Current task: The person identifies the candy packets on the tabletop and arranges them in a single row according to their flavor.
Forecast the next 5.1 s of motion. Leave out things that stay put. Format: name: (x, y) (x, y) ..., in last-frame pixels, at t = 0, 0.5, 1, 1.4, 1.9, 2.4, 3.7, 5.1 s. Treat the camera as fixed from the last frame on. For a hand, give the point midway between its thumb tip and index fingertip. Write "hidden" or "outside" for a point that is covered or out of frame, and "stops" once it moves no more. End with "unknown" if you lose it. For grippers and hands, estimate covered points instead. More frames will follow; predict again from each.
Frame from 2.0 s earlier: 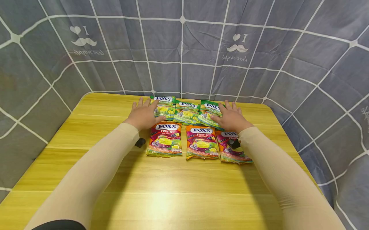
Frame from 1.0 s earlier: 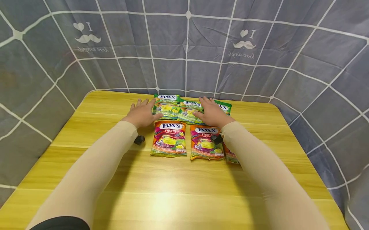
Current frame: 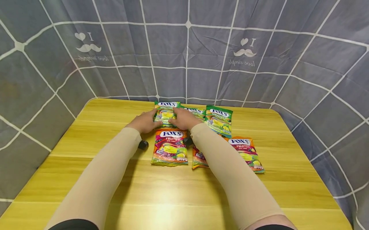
red-orange Fox's Fruits candy packet: (170, 148) (170, 148) (170, 148) (170, 148) (170, 148) (170, 147) (113, 139) (94, 139)
left hand: (158, 115) (158, 116) (158, 116) (159, 117) (159, 123) (161, 137) (107, 133) (84, 137)

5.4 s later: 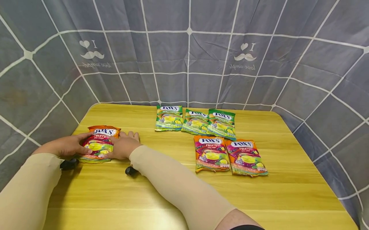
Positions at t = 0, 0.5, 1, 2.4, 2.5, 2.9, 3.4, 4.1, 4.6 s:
red-orange Fox's Fruits candy packet: (99, 144) (99, 144) (102, 144) (107, 147) stops
left hand: (89, 142) (90, 142) (95, 138) (200, 147) (200, 149) (201, 152) stops
right hand: (102, 147) (102, 147) (109, 141) (214, 149) (215, 150) stops

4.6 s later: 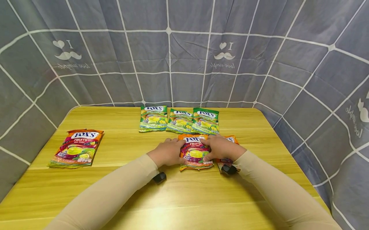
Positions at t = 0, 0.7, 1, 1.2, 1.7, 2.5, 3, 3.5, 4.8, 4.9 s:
red-orange Fox's Fruits candy packet: (195, 152) (186, 150) (169, 149) (155, 148) (131, 148) (120, 147) stops
left hand: (185, 151) (177, 148) (160, 146) (147, 146) (123, 146) (110, 146) stops
right hand: (199, 150) (190, 149) (174, 147) (161, 147) (138, 144) (125, 147) stops

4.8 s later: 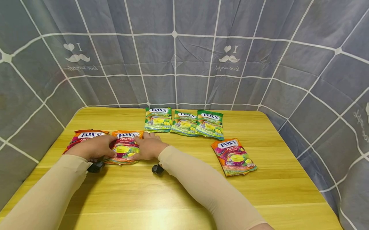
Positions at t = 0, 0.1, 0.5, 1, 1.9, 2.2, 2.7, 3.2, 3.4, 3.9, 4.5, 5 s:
red-orange Fox's Fruits candy packet: (125, 148) (125, 147) (127, 147) (132, 142) stops
red-orange Fox's Fruits candy packet: (234, 157) (234, 157) (234, 157) (234, 157) (234, 157) (241, 156) (241, 156) (242, 156) (242, 156) (242, 155) (234, 151) (214, 147)
left hand: (115, 148) (115, 148) (121, 145) (166, 146) (211, 156) (217, 156) unknown
right hand: (129, 148) (129, 148) (138, 146) (183, 147) (229, 149) (236, 152) (237, 154) (239, 155) (239, 155) (240, 155) (232, 151) (214, 147)

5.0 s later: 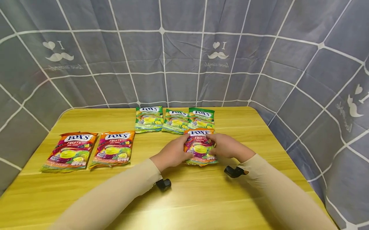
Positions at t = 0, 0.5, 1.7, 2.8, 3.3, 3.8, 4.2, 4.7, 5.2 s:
red-orange Fox's Fruits candy packet: (200, 147) (176, 147) (152, 147) stops
left hand: (190, 144) (168, 144) (144, 145) (143, 147) (143, 147) (143, 147) (143, 147) (142, 146) (136, 127)
right hand: (204, 145) (182, 145) (160, 148) (159, 147) (159, 148) (159, 148) (159, 148) (161, 147) (161, 128)

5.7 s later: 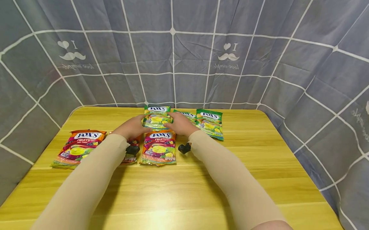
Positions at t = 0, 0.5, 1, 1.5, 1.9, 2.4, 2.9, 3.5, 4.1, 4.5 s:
green Fox's candy packet: (157, 119) (157, 118) (157, 118) (156, 118) (155, 115) (161, 111) (183, 125) (194, 146) (194, 150) (194, 150)
left hand: (147, 122) (150, 121) (150, 121) (147, 119) (146, 114) (151, 108) (174, 122) (184, 143) (183, 149) (184, 150)
right hand: (163, 118) (160, 119) (160, 121) (159, 121) (160, 116) (166, 109) (190, 121) (199, 142) (199, 149) (199, 150)

